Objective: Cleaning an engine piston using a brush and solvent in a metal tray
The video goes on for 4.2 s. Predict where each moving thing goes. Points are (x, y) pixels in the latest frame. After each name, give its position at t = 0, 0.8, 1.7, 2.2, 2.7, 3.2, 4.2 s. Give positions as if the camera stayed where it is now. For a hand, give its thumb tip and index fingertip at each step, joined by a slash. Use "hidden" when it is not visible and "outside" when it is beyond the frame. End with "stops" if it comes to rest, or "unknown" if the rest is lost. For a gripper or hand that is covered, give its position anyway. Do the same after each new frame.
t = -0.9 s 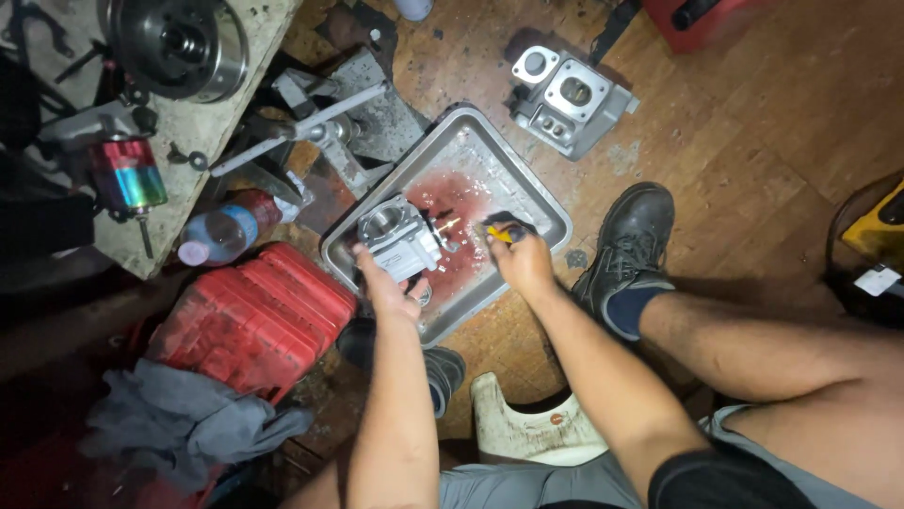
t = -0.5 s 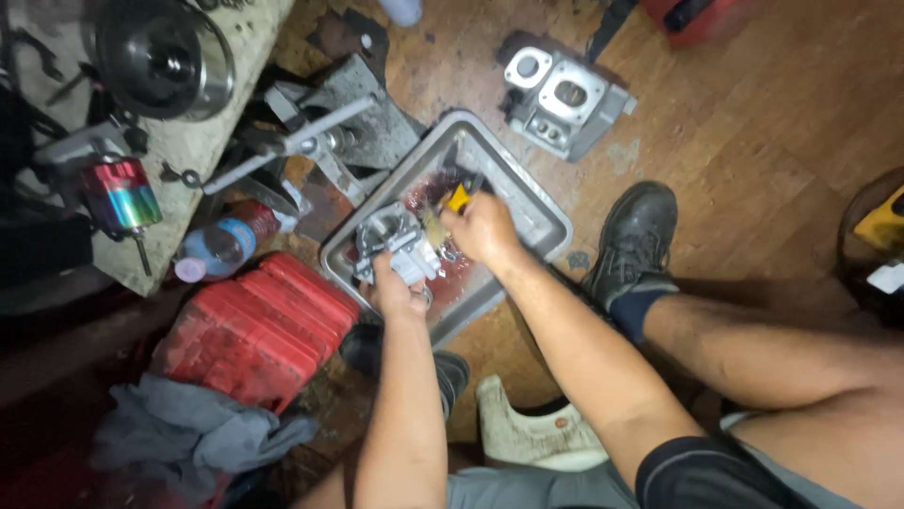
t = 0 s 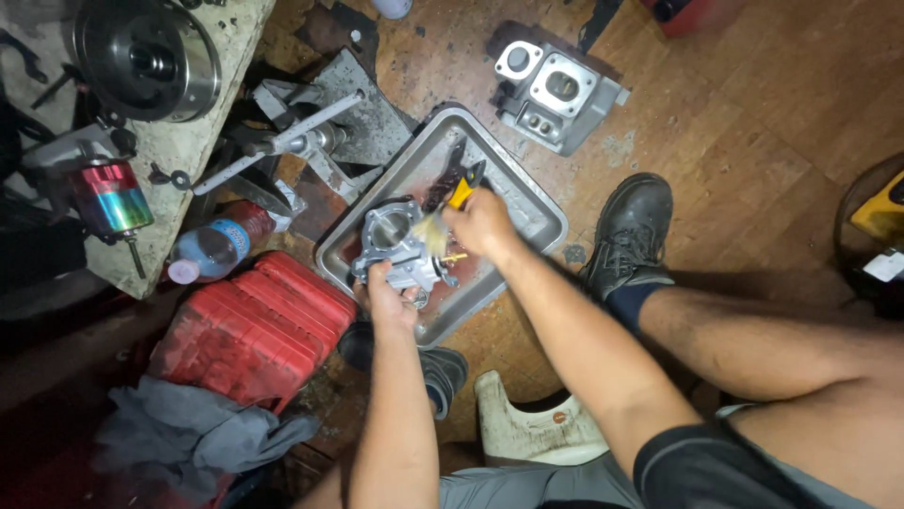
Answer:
silver metal carburetor body: (400, 247) (417, 238) (422, 239) (428, 235) (428, 233) (428, 251) (433, 241)
yellow-handled brush: (458, 198) (502, 211) (481, 221) (470, 209) (462, 228) (450, 228) (462, 207)
left hand: (387, 256)/(371, 264) (380, 257)/(412, 249) (390, 254)/(431, 244) (388, 250)/(427, 242) (390, 248)/(419, 239) (398, 242)/(417, 234) (435, 253)/(399, 238)
right hand: (439, 225)/(441, 221) (496, 220)/(495, 209) (457, 231)/(459, 225) (445, 234)/(473, 245) (449, 244)/(464, 235) (441, 230)/(466, 244) (457, 216)/(455, 207)

